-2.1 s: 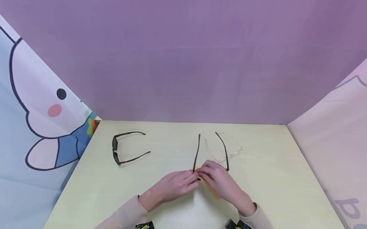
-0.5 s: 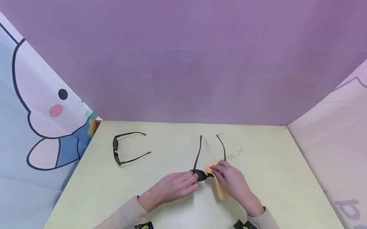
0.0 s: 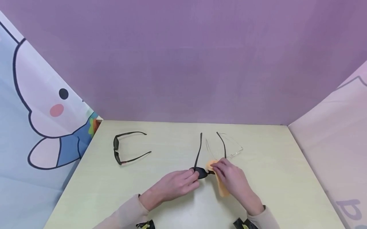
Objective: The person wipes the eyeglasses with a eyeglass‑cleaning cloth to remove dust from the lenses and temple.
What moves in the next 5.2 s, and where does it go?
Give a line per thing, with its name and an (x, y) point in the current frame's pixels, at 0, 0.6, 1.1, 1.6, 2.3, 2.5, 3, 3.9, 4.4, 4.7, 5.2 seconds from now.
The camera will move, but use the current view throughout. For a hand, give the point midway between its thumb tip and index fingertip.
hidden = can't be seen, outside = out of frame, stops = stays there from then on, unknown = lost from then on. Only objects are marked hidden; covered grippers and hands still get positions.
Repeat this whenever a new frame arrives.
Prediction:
black sunglasses with large dark lenses: (208, 172) (207, 173) (206, 174) (207, 174) (207, 175) (207, 174) (207, 174) (208, 163) (205, 152) (201, 144) (198, 140)
orange cleaning cloth: (218, 178) (221, 180) (220, 181) (221, 182) (219, 184) (219, 182) (219, 183) (212, 195) (209, 185) (203, 175) (203, 175)
left hand: (193, 180) (193, 180) (193, 180) (195, 182) (194, 182) (194, 182) (194, 181) (190, 171) (187, 164) (188, 160) (189, 161)
right hand: (212, 169) (213, 170) (212, 171) (214, 172) (210, 173) (211, 172) (210, 172) (203, 186) (203, 170) (201, 166) (199, 166)

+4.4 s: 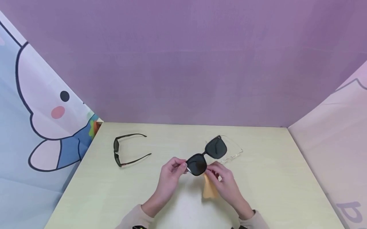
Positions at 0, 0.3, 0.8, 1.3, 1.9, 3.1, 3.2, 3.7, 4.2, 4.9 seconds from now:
black sunglasses with large dark lenses: (205, 154) (201, 146) (198, 142) (189, 140) (189, 140) (191, 142) (188, 141) (191, 144) (192, 144) (185, 141)
orange cleaning cloth: (209, 187) (203, 176) (203, 177) (204, 176) (203, 176) (204, 177) (206, 176) (202, 180) (203, 180) (211, 175)

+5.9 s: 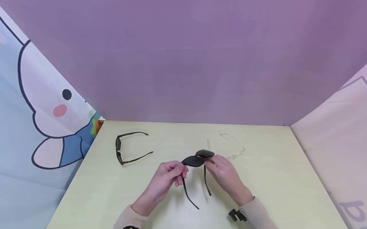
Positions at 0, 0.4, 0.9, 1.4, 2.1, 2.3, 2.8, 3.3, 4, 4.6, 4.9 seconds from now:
black sunglasses with large dark lenses: (198, 157) (201, 160) (200, 159) (203, 163) (204, 164) (203, 162) (205, 162) (206, 165) (201, 155) (207, 161) (206, 159)
orange cleaning cloth: (208, 162) (198, 179) (205, 191) (210, 179) (210, 180) (206, 191) (206, 188) (210, 179) (214, 180) (213, 176) (210, 182)
left hand: (185, 169) (187, 173) (187, 171) (189, 173) (190, 175) (189, 174) (191, 175) (193, 177) (187, 169) (192, 175) (191, 174)
right hand: (203, 164) (198, 178) (197, 181) (205, 169) (205, 171) (199, 182) (201, 179) (207, 170) (212, 170) (212, 161) (210, 166)

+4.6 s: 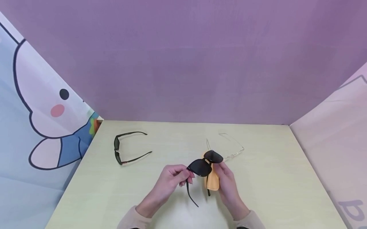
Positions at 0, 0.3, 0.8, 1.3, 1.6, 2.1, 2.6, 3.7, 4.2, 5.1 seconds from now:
black sunglasses with large dark lenses: (206, 161) (206, 159) (205, 156) (208, 162) (206, 161) (204, 161) (206, 164) (198, 151) (191, 147) (188, 153)
orange cleaning cloth: (213, 176) (209, 182) (208, 181) (215, 165) (209, 179) (205, 182) (214, 168) (209, 185) (218, 183) (217, 184)
left hand: (191, 175) (190, 174) (190, 173) (192, 175) (190, 174) (189, 173) (190, 173) (182, 165) (183, 163) (179, 164)
right hand: (212, 161) (209, 166) (210, 166) (216, 155) (211, 164) (208, 167) (215, 157) (209, 175) (218, 172) (217, 173)

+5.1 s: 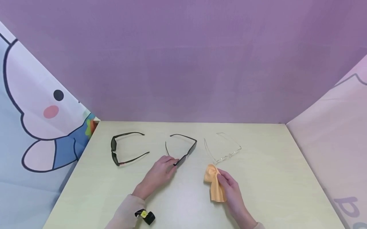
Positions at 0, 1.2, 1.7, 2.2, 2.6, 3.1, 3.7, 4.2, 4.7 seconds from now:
orange cleaning cloth: (215, 183) (216, 184) (216, 184) (217, 184) (216, 185) (215, 185) (213, 181) (208, 171) (206, 165)
black sport sunglasses with red accents: (116, 151) (116, 151) (116, 151) (117, 152) (118, 154) (130, 159) (155, 160) (183, 161) (202, 156)
left hand: (177, 165) (132, 161) (122, 163) (120, 164) (122, 163) (129, 163) (144, 163) (168, 169) (187, 162)
right hand: (215, 173) (216, 173) (216, 173) (217, 174) (217, 174) (215, 174) (214, 170) (212, 163) (209, 165)

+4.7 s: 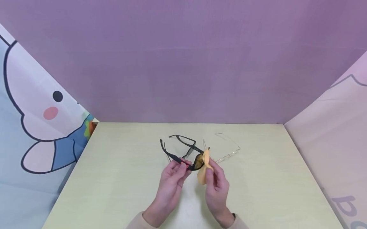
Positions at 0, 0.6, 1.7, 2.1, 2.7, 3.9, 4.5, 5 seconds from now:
orange cleaning cloth: (205, 165) (205, 160) (204, 162) (200, 160) (204, 162) (202, 161) (194, 174) (214, 155)
left hand: (185, 163) (186, 162) (185, 162) (185, 163) (185, 163) (181, 160) (179, 160) (177, 160)
right hand: (207, 165) (205, 162) (204, 160) (200, 164) (205, 161) (201, 168) (198, 177) (217, 156)

